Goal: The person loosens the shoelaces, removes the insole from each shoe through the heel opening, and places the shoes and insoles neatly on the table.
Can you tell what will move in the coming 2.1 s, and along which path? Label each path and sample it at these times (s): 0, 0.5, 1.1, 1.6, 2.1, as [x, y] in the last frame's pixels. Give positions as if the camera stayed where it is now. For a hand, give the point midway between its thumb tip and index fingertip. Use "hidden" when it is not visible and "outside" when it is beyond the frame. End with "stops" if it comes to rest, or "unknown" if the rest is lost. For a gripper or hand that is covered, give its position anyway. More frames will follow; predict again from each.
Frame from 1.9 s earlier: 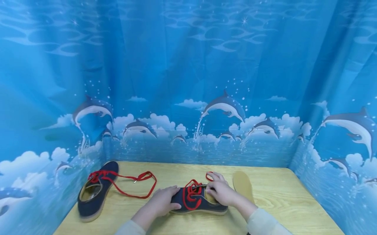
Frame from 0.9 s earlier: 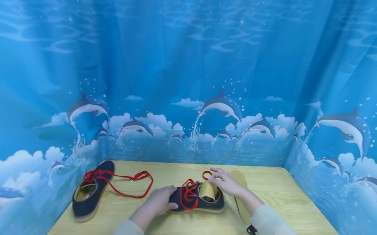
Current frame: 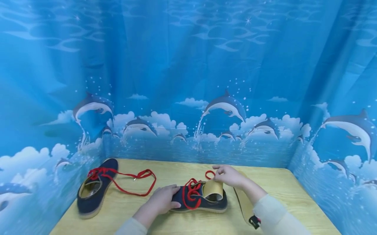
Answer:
tan insole: [214, 188] [226, 186] [228, 192] [239, 193] [257, 186]
right hand: [217, 180] [227, 179] [226, 188] [238, 187] [257, 179]

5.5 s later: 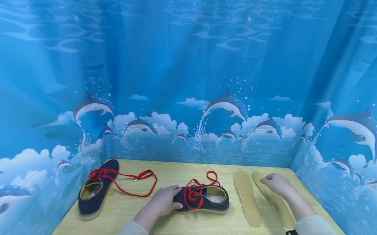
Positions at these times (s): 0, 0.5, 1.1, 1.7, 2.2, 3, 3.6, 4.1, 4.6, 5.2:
right hand: [262, 181] [244, 181] [228, 186] [221, 190] [223, 195] [224, 200] [219, 194] [216, 199] [211, 204] [209, 202]

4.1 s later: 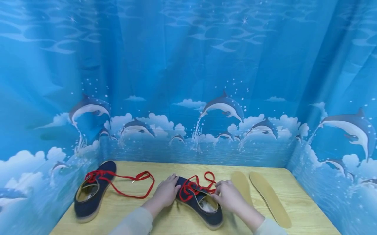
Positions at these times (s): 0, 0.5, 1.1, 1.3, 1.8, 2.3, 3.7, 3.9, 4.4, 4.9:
navy canvas shoe with red laces: [198, 200] [196, 201] [194, 200] [194, 201] [191, 200] [189, 199] stops
left hand: [179, 181] [183, 177] [180, 178] [181, 177] [183, 174] [184, 172] [185, 176] [190, 178] [203, 189] [201, 192]
right hand: [213, 199] [209, 205] [206, 203] [205, 204] [201, 204] [198, 203] [207, 196] [209, 195] [213, 193] [219, 194]

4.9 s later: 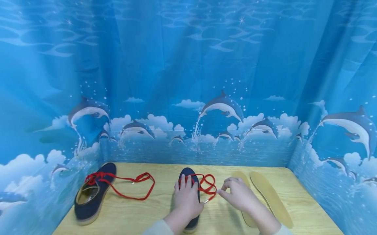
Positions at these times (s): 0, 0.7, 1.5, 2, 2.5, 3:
navy canvas shoe with red laces: [189, 198] [175, 197] [154, 196] [144, 196] [134, 195] hidden
left hand: [201, 193] [183, 191] [162, 191] [151, 191] [142, 190] unknown
right hand: [219, 195] [226, 192] [229, 191] [231, 191] [233, 191] unknown

